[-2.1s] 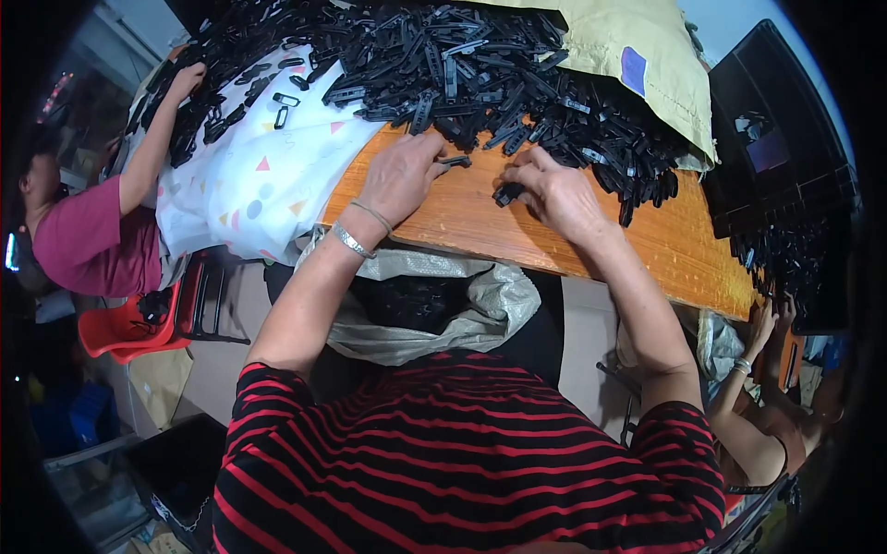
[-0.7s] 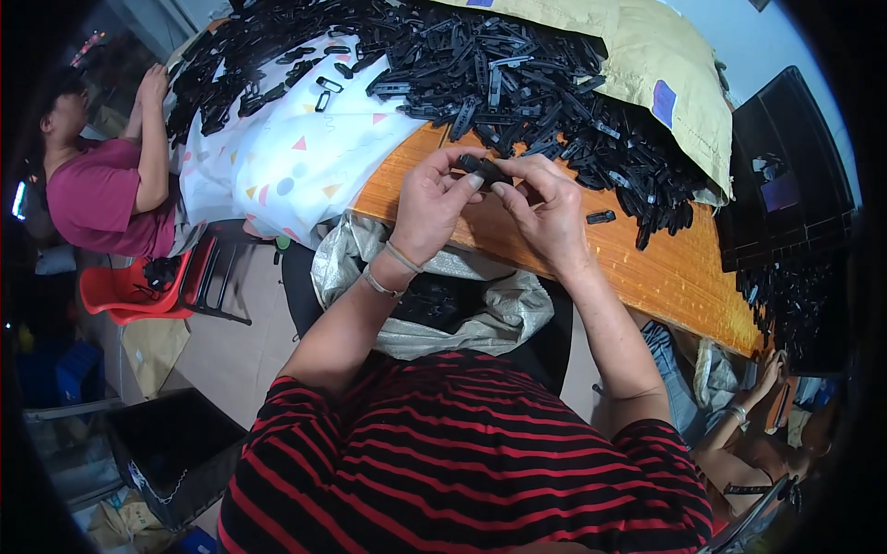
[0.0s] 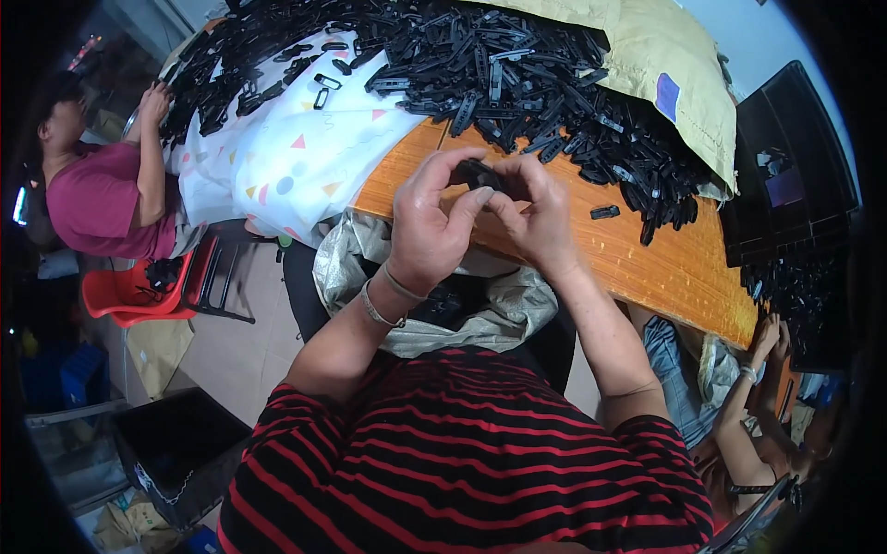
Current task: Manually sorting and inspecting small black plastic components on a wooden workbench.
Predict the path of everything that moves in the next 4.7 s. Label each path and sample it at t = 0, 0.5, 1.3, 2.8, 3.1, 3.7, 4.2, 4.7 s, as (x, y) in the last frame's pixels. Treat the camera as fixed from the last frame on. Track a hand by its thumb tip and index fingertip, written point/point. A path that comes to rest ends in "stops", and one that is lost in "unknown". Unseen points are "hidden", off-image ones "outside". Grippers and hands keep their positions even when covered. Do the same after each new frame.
long black plastic clip: hidden hidden (473, 155) (467, 165) (469, 179) (444, 193) hidden hidden
short black plastic piece: hidden (544, 188) (502, 162) (488, 172) (489, 187) (462, 208) hidden hidden
short black plastic piece: (604, 212) (604, 212) (604, 212) (604, 212) (604, 212) (604, 212) (600, 211) (582, 200)
left hand: (480, 186)/(480, 153) (441, 245)/(442, 231) (474, 162)/(478, 146) (483, 178)/(477, 133) (473, 186)/(481, 154) (455, 203)/(457, 173) (474, 211)/(483, 197) (491, 193)/(494, 181)
right hand: (481, 195)/(493, 169) (500, 241)/(505, 222) (513, 167)/(515, 151) (488, 179)/(487, 152) (471, 192)/(493, 171) (450, 221)/(477, 198) (608, 223)/(604, 204) (578, 210)/(573, 193)

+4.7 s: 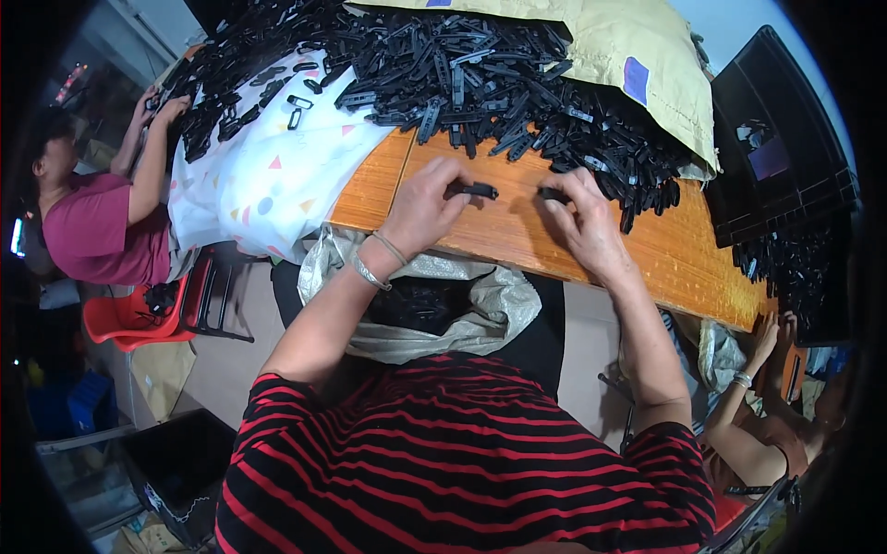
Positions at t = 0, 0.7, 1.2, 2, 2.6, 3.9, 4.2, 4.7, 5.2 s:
long black plastic clip: (473, 188) (435, 186) (429, 186) (431, 208) hidden hidden hidden hidden hidden
short black plastic piece: (554, 194) (484, 180) (467, 183) (457, 215) hidden hidden hidden hidden hidden
long black plastic clip: hidden hidden hidden hidden hidden (478, 142) (466, 141) (460, 160) hidden
short black plastic piece: hidden hidden hidden hidden (564, 165) (504, 152) (486, 153) (477, 161) hidden
left hand: (464, 195)/(466, 184) (466, 191)/(464, 169) (463, 196)/(461, 164) (446, 216)/(443, 176) (452, 184)/(456, 177) (477, 142)/(477, 125) (469, 149)/(469, 132) (474, 169)/(468, 140) (428, 222)/(426, 215)
right hand: (553, 204)/(547, 187) (488, 189)/(491, 169) (481, 193)/(474, 172) (445, 229)/(468, 210) (560, 175)/(567, 166) (508, 164)/(514, 150) (490, 161)/(494, 145) (478, 175)/(488, 149) (463, 234)/(470, 215)

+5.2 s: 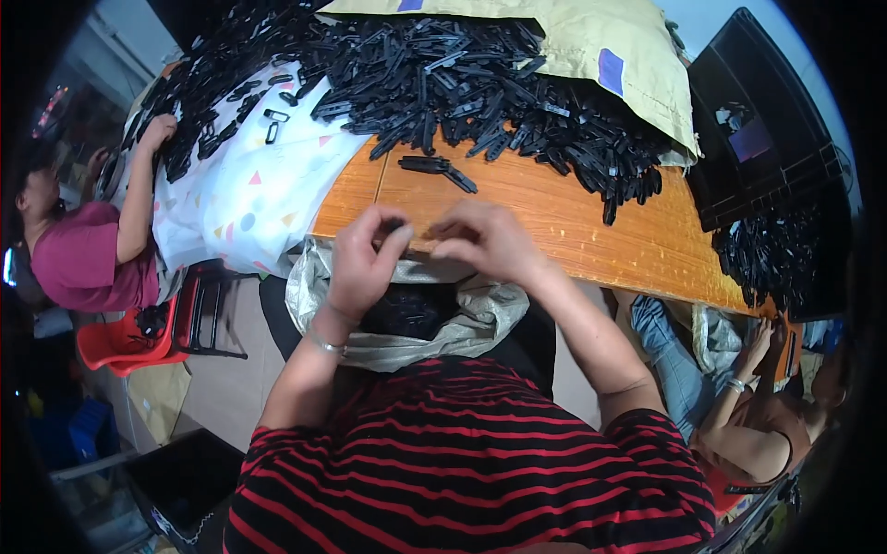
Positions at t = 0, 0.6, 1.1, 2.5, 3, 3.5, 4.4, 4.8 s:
long black plastic clip: (424, 163) (451, 152) (473, 143) (434, 174) hidden hidden hidden hidden
short black plastic piece: hidden (550, 157) (487, 148) (452, 176) hidden hidden hidden hidden
long black plastic clip: hidden hidden hidden hidden (430, 167) (440, 155) (457, 182) (444, 175)
short black plastic piece: hidden hidden hidden hidden (546, 159) (540, 166) (485, 165) (475, 168)
left hand: (409, 228)/(406, 221) (450, 176)/(455, 168) (479, 157)/(463, 138) (456, 182)/(447, 171) (416, 219)/(412, 209) (432, 172)/(427, 157) (461, 195)/(464, 162) (453, 189)/(452, 170)
right hand: (444, 238)/(450, 218) (548, 166)/(552, 151) (485, 155)/(495, 145) (452, 193)/(461, 170) (547, 169)/(549, 159) (540, 175)/(541, 160) (474, 172)/(479, 146) (489, 162)/(493, 151)

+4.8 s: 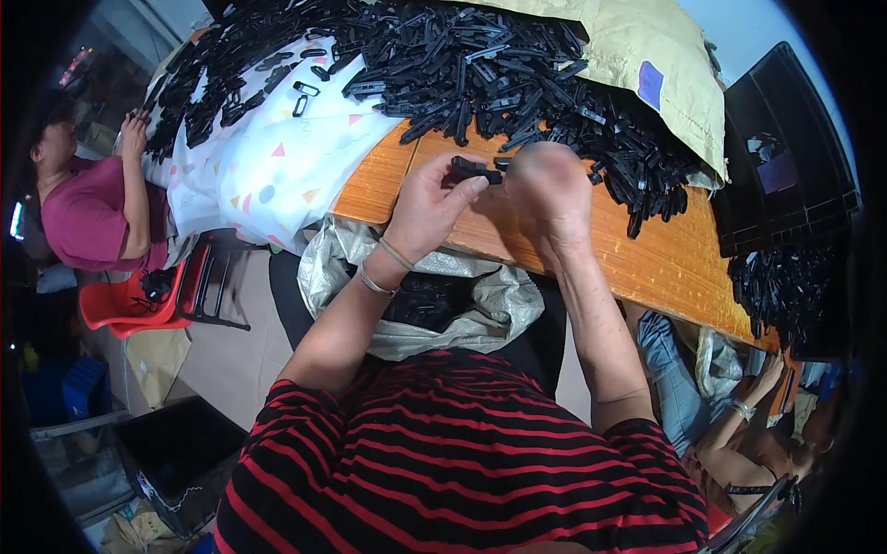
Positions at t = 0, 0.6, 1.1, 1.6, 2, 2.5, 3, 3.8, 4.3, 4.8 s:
long black plastic clip: (475, 169) (468, 177) (463, 174) (457, 181) hidden hidden hidden hidden hidden hidden
short black plastic piece: (507, 165) (493, 168) (484, 181) (475, 189) hidden hidden hidden hidden hidden hidden
long black plastic clip: hidden hidden hidden hidden hidden hidden (502, 155) (481, 151) (471, 155) (459, 181)
short black plastic piece: hidden hidden hidden hidden hidden (555, 194) (564, 190) (503, 157) (489, 162) (472, 186)
left hand: (482, 184)/(483, 164) (475, 184)/(473, 166) (474, 189)/(472, 161) (480, 192)/(476, 176) (450, 241)/(442, 234) (506, 146)/(504, 140) (489, 160)/(487, 151) (487, 163)/(483, 136) (488, 167)/(483, 131) (471, 189)/(466, 157)
right hand: (523, 161)/(527, 150) (491, 182)/(494, 166) (483, 191)/(484, 174) (466, 201)/(479, 177) (554, 202)/(559, 188) (564, 200)/(560, 188) (564, 198)/(569, 180) (508, 164)/(505, 147) (494, 177)/(495, 154) (465, 200)/(482, 183)

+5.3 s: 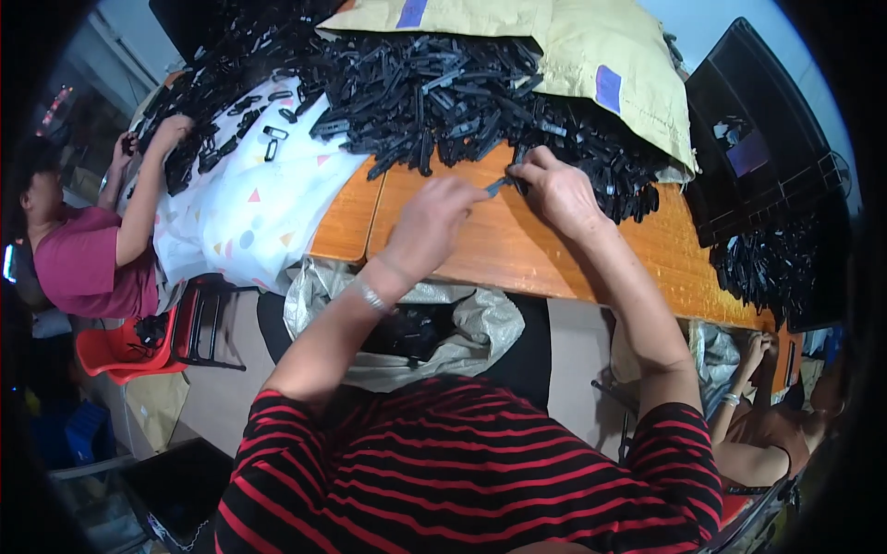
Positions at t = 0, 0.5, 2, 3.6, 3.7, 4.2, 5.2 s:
long black plastic clip: (496, 186) (494, 195) (447, 193) hidden hidden hidden hidden
short black plastic piece: (518, 177) (530, 168) (465, 202) hidden hidden hidden hidden
long black plastic clip: hidden hidden hidden hidden hidden (443, 185) (423, 184)
short black plastic piece: hidden hidden hidden (509, 205) (511, 207) (472, 179) (445, 185)
left hand: (468, 211)/(478, 198) (489, 190)/(492, 183) (467, 208)/(453, 165) (440, 172)/(440, 165) (435, 158)/(440, 150) (443, 189)/(441, 177) (438, 196)/(436, 172)
right hand: (534, 183)/(520, 171) (530, 175)/(530, 162) (463, 216)/(475, 194) (517, 207)/(520, 195) (519, 216)/(523, 201) (477, 188)/(482, 171) (449, 196)/(449, 178)

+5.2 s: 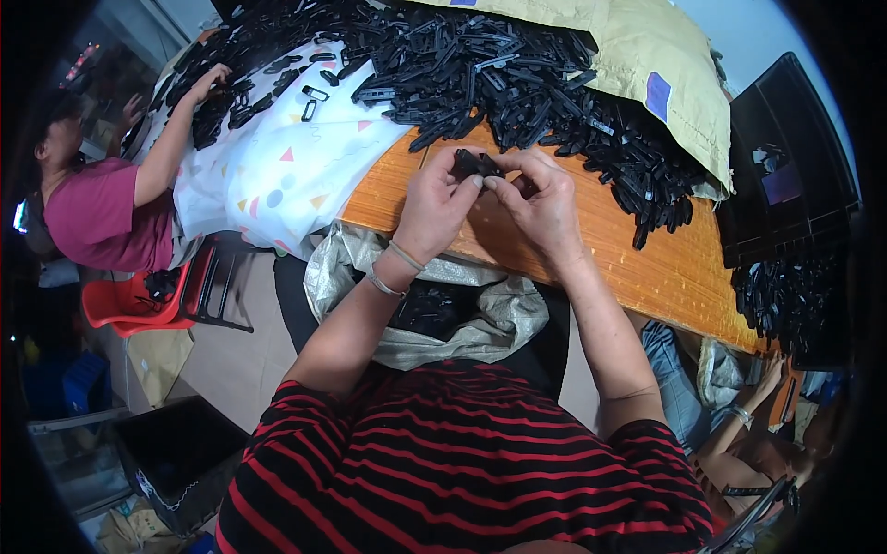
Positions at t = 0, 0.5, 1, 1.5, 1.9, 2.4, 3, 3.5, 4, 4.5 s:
long black plastic clip: (467, 163) (472, 182) hidden hidden hidden hidden hidden hidden hidden hidden
short black plastic piece: (489, 168) (487, 186) hidden hidden hidden hidden hidden hidden hidden hidden
long black plastic clip: hidden hidden hidden hidden (485, 163) (495, 173) (489, 179) (474, 168) (477, 170) (480, 182)
short black plastic piece: hidden hidden hidden hidden (557, 185) (559, 189) (506, 170) (497, 175) (497, 180) (496, 186)
left hand: (481, 178)/(482, 153) (483, 193)/(485, 167) (462, 237)/(453, 236) (504, 149)/(503, 136) (473, 171)/(473, 156) (476, 172)/(473, 163) (489, 182)/(489, 163) (481, 177)/(478, 159) (486, 185)/(481, 150) (483, 192)/(486, 159)
right hand: (492, 180)/(494, 161) (481, 196)/(497, 167) (487, 234)/(497, 220) (560, 155)/(575, 150) (565, 192)/(571, 179) (565, 203)/(569, 184) (499, 184)/(501, 172) (501, 188)/(503, 168) (502, 190)/(504, 170) (484, 197)/(497, 168)

